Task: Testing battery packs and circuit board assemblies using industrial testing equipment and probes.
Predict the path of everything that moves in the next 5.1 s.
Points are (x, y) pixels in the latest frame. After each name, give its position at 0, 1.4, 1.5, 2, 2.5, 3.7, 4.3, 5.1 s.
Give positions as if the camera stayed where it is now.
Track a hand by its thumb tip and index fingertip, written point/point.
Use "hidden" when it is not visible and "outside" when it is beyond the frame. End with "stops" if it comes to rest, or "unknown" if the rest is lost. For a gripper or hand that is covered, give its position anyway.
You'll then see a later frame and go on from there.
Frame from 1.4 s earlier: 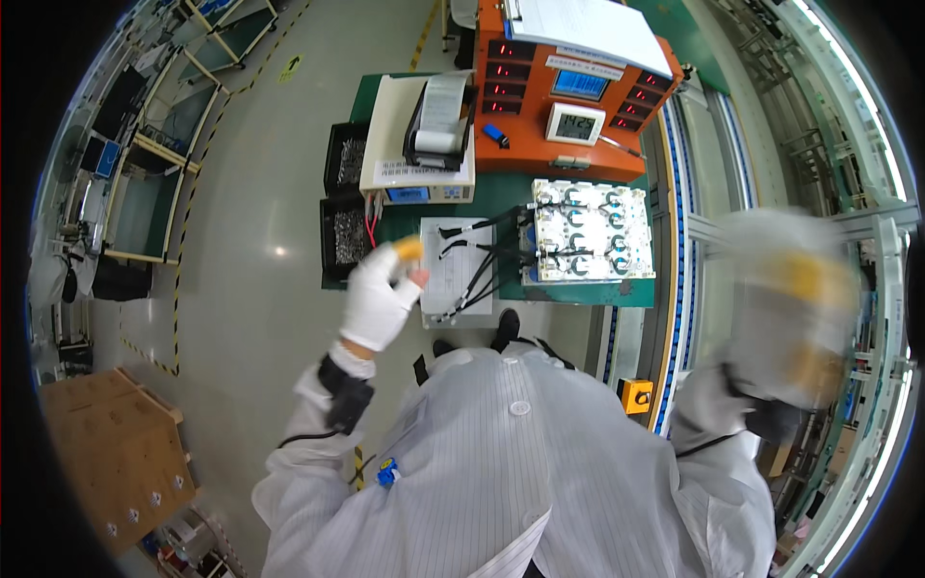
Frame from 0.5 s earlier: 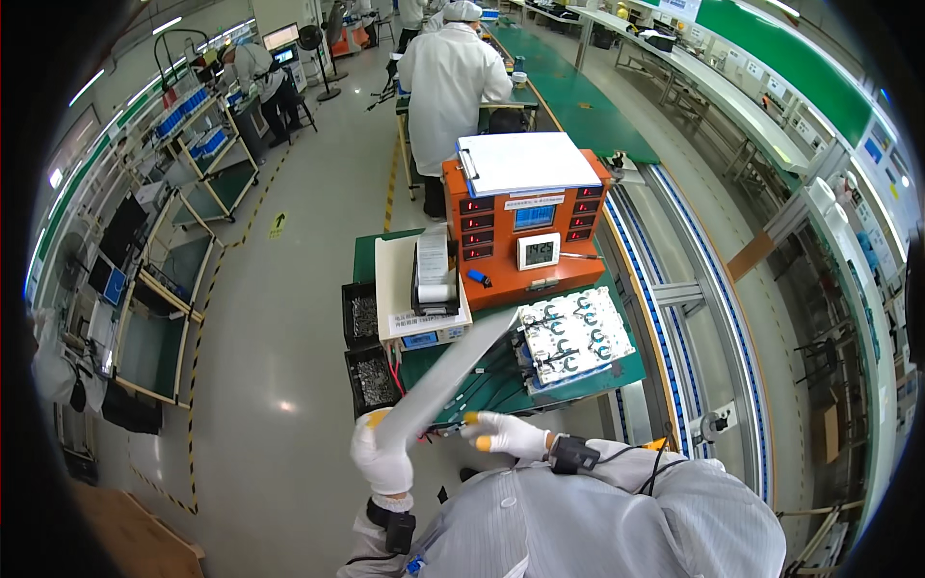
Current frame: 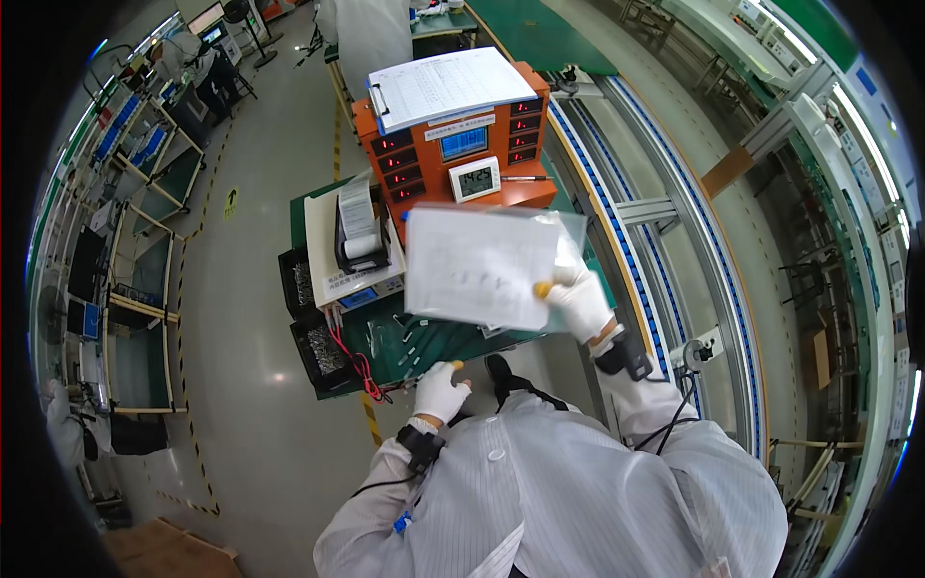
paper sheet in clear plastic sleeve: (487, 267) (514, 276) (514, 277) (486, 353) (312, 539) outside outside outside
blue battery pack with white frame and black cables: (567, 257) (521, 264) (518, 268) (479, 376) (318, 574) outside outside outside
left hand: (467, 383)/(458, 366) (436, 286)/(451, 283) (438, 280)/(457, 286) (405, 377)/(422, 380) (287, 577)/(296, 563) outside outside outside
right hand: (537, 288)/(534, 285) (557, 240)/(560, 256) (559, 244)/(560, 259) (548, 293)/(547, 302) (311, 453)/(318, 448) outside outside outside

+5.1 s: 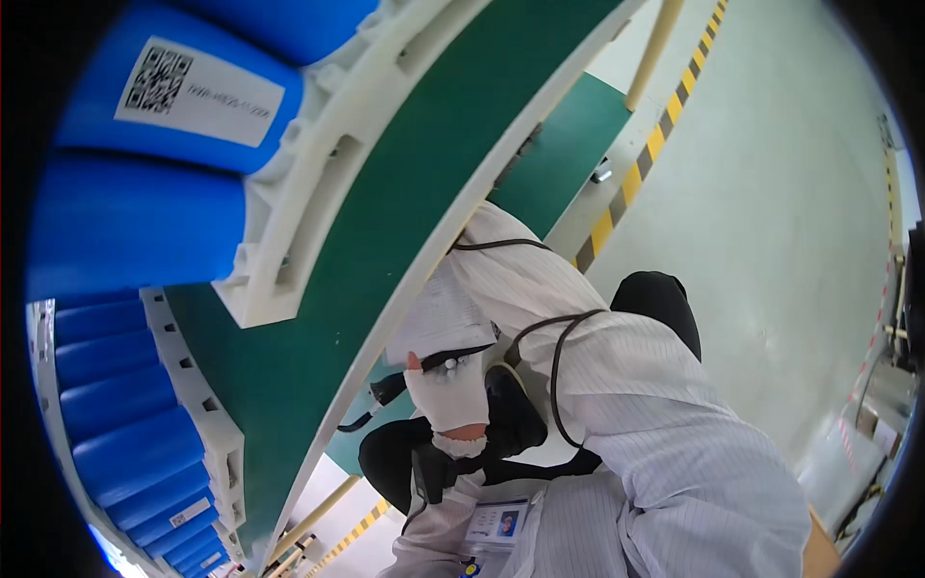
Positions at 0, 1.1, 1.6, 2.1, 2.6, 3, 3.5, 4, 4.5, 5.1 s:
paper sheet in clear plastic sleeve: (438, 318) (389, 234) (338, 172) (322, 165) (334, 150) (334, 150) (334, 150) (334, 150) hidden hidden
blue battery pack with white frame and black cables: (438, 329) (439, 221) (378, 156) (363, 146) (389, 123) (389, 123) (389, 123) (389, 123) (389, 123) hidden
left hand: (407, 349)/(425, 343) (382, 307)/(389, 289) (330, 222)/(337, 203) (319, 208)/(328, 196) (418, 131)/(423, 144) (435, 209)/(419, 207) (414, 189)/(393, 185) (420, 173)/(405, 173) (531, 287)/(509, 267) unknown
right hand: (399, 175)/(420, 172) (467, 256)/(464, 241) (398, 195)/(391, 171) (392, 177)/(399, 155) (500, 160)/(503, 147) (501, 178)/(500, 169) (508, 187)/(505, 180) (508, 195)/(508, 183) (550, 280)/(545, 285) (678, 567)/(673, 523)

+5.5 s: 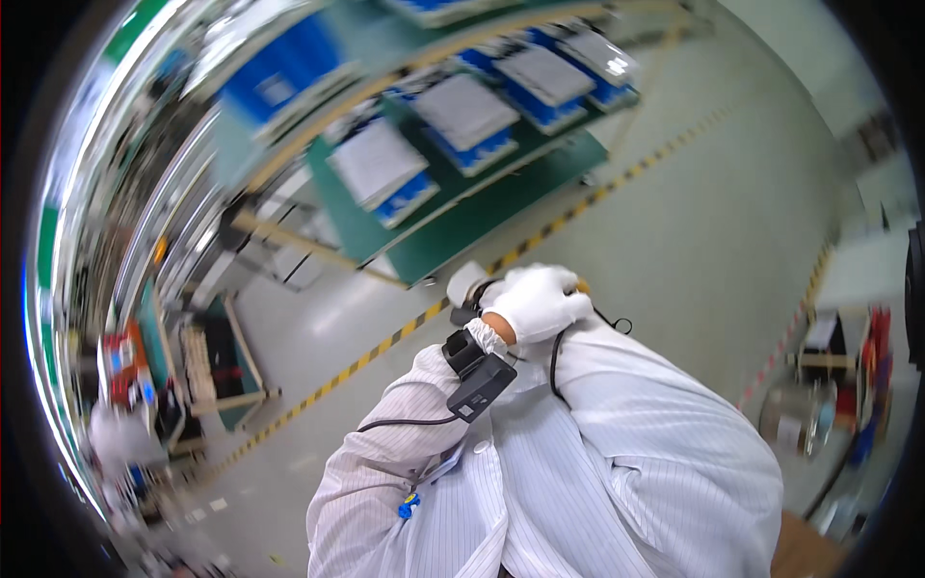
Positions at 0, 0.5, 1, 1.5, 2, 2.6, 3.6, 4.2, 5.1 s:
left hand: (578, 302)/(574, 294) (334, 399)/(347, 376) (168, 389)/(151, 362) (163, 439)/(163, 433) (191, 503)/(193, 503) (193, 527)/(194, 524) (200, 525)/(203, 523) (203, 534)/(206, 532) (181, 537)/(183, 536)
right hand: (523, 309)/(524, 306) (422, 351)/(426, 346) (244, 337)/(247, 331) (151, 510)/(148, 512) (185, 559)/(186, 550) (186, 544)/(187, 548) (174, 513)/(177, 511) (173, 532)/(175, 530) (161, 533)/(163, 532)

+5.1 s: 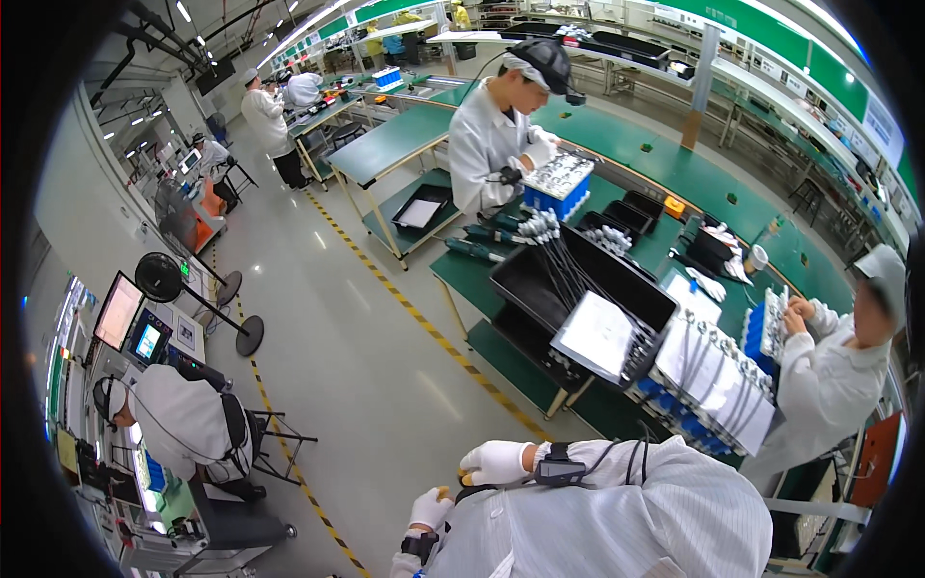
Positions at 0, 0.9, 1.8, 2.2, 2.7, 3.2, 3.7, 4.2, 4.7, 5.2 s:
small black connector: hidden hidden hidden hidden hidden hidden hidden hidden (625, 45) (534, 47)
left hand: (452, 497)/(446, 490) (366, 284)/(368, 284) (401, 169)/(405, 171) (449, 136)/(454, 137) (483, 120)/(485, 118) (485, 123)/(487, 123) (482, 122)/(482, 124) (483, 131)/(482, 133) (484, 129)/(483, 130) (488, 120)/(490, 122)
right hand: (472, 480)/(469, 472) (382, 253)/(387, 257) (420, 133)/(427, 133) (451, 91)/(462, 89) (520, 61)/(533, 60) (624, 46)/(636, 47) (682, 78)/(694, 82) (697, 88)/(709, 92) (626, 45)/(629, 44) (531, 47)/(538, 47)

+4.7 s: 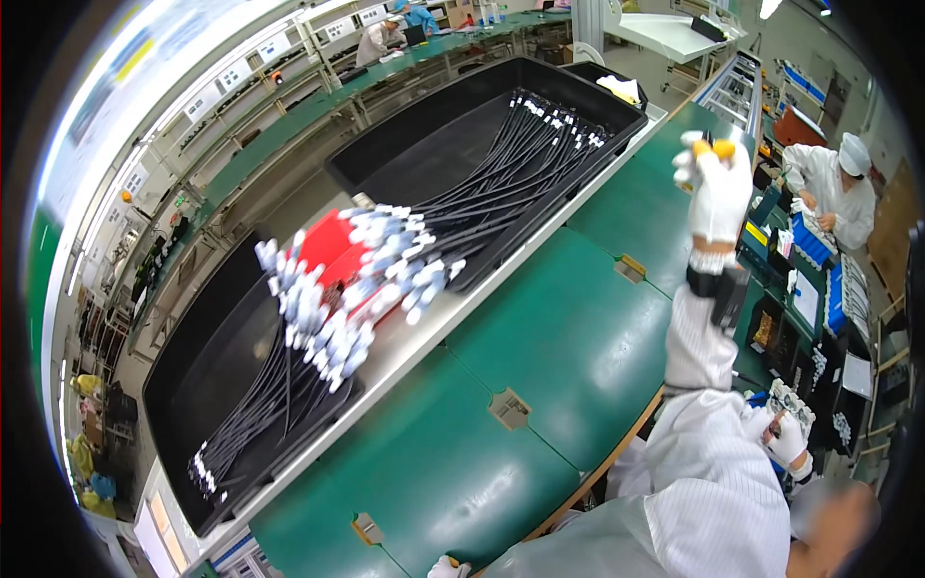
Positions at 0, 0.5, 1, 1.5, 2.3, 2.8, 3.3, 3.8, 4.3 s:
small black connector: (710, 146) (654, 526) hidden hidden hidden hidden hidden (898, 295) (872, 270)
left hand: (456, 569)/(446, 567) (471, 571)/(457, 563) (585, 564)/(589, 548) outside outside/(756, 576) (816, 524)/(811, 525) (861, 440)/(856, 439) (902, 343)/(903, 336) (901, 300)/(902, 298)
right hand: (686, 137)/(690, 130) (634, 543)/(635, 510) unknown

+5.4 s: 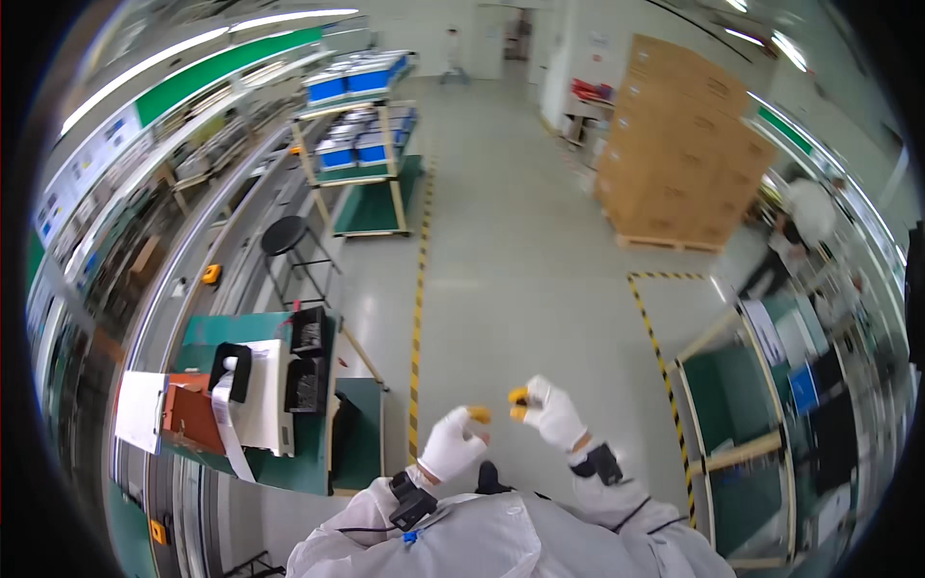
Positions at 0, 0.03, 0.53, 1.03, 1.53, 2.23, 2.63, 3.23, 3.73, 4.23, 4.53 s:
small black connector: (522, 402) (506, 396) (405, 284) (362, 221) (285, 223) (218, 286) (210, 327) (215, 339) (219, 343) (204, 346) (192, 337)
left hand: (483, 441)/(484, 419) (480, 427)/(477, 407) (411, 288)/(407, 280) (366, 221)/(368, 228) (291, 221)/(291, 230) (222, 283)/(221, 291) (213, 323)/(215, 330) (216, 333)/(219, 339) (215, 337)/(216, 347) (199, 339)/(197, 351) (193, 333)/(187, 346)
right hand: (512, 415)/(510, 403) (499, 407)/(496, 394) (410, 283)/(409, 282) (363, 214)/(362, 213) (285, 217)/(282, 219) (213, 279)/(212, 283) (205, 322)/(204, 326) (210, 333)/(210, 341) (209, 365)/(208, 372) (204, 335)/(205, 352) (183, 331)/(191, 341)

